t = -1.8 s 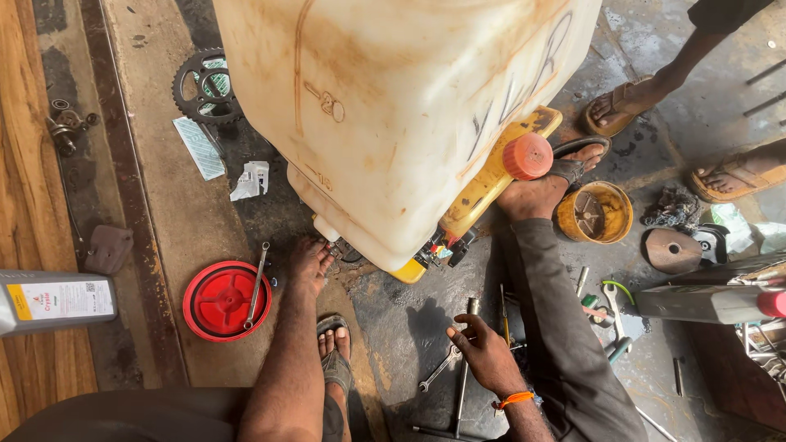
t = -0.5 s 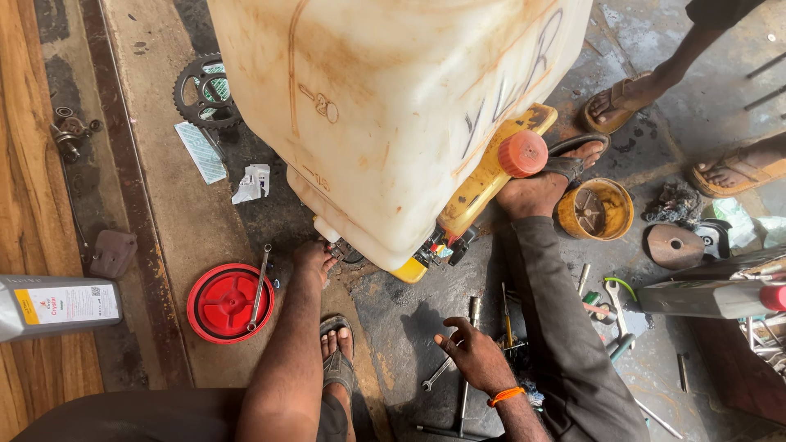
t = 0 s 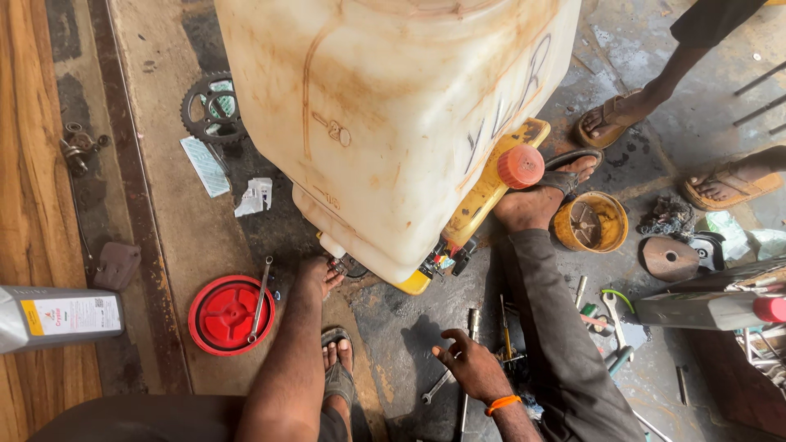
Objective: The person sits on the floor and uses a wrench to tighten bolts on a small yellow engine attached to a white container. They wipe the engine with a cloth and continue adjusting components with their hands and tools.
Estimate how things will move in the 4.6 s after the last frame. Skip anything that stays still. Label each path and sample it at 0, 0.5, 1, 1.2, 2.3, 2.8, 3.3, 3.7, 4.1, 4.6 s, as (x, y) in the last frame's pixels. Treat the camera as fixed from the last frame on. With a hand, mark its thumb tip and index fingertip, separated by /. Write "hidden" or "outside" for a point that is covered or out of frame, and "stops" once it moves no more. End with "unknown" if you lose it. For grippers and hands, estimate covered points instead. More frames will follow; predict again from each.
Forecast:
white tank sprayer with yellow engine: (403, 129) (401, 131) (401, 136) (402, 136) (417, 132) (415, 133) (420, 139) (397, 133) (396, 154) (376, 120)
left hand: (327, 252)/(334, 253) (327, 252)/(331, 248) (325, 250)/(325, 246) (325, 250)/(333, 246) (311, 235)/(320, 244) (335, 244)/(327, 245) (320, 248)/(331, 251) (286, 251)/(309, 258) (351, 193)/(299, 177) (226, 161)/(260, 161)
right hand: (433, 348)/(446, 337) (433, 352)/(446, 340) (435, 350)/(447, 338) (433, 349)/(446, 336) (431, 349)/(443, 339) (432, 346)/(444, 333) (440, 370)/(444, 346) (468, 368)/(476, 363) (449, 359)/(462, 356) (450, 342)/(459, 330)

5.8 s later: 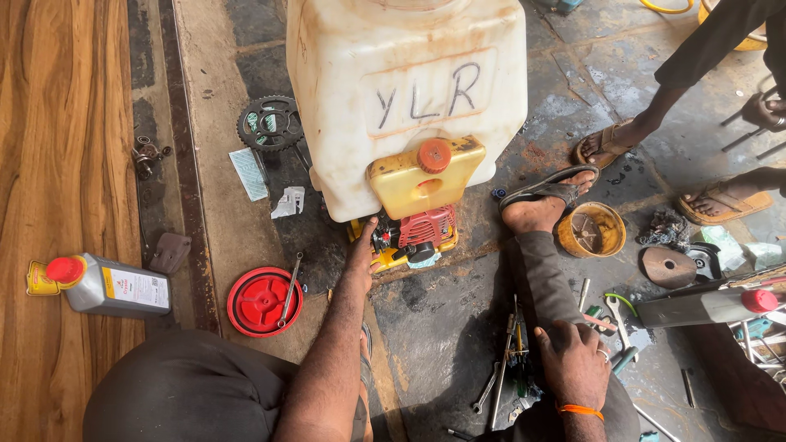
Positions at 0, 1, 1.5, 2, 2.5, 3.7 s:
left hand: (376, 215)/(365, 230) (370, 213)/(366, 206) (387, 222)/(377, 220) (390, 220)/(381, 221) (393, 215)/(386, 220) (361, 125)/(342, 119)
right hand: (536, 332)/(558, 323) (534, 336)/(554, 327) (421, 244)/(433, 235) (452, 224)/(435, 248) (433, 269)/(392, 276) (446, 394)/(486, 367)

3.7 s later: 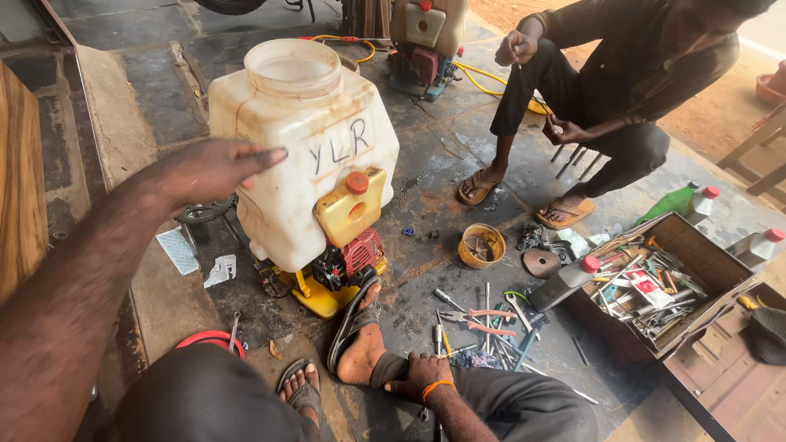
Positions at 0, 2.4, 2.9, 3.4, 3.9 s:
left hand: (274, 160)/(261, 165) (348, 89)/(318, 46) (349, 93)/(320, 76) (349, 95)/(320, 75) (226, 123)/(224, 127)
right hand: (386, 391)/(417, 364) (430, 361)/(438, 361) unknown

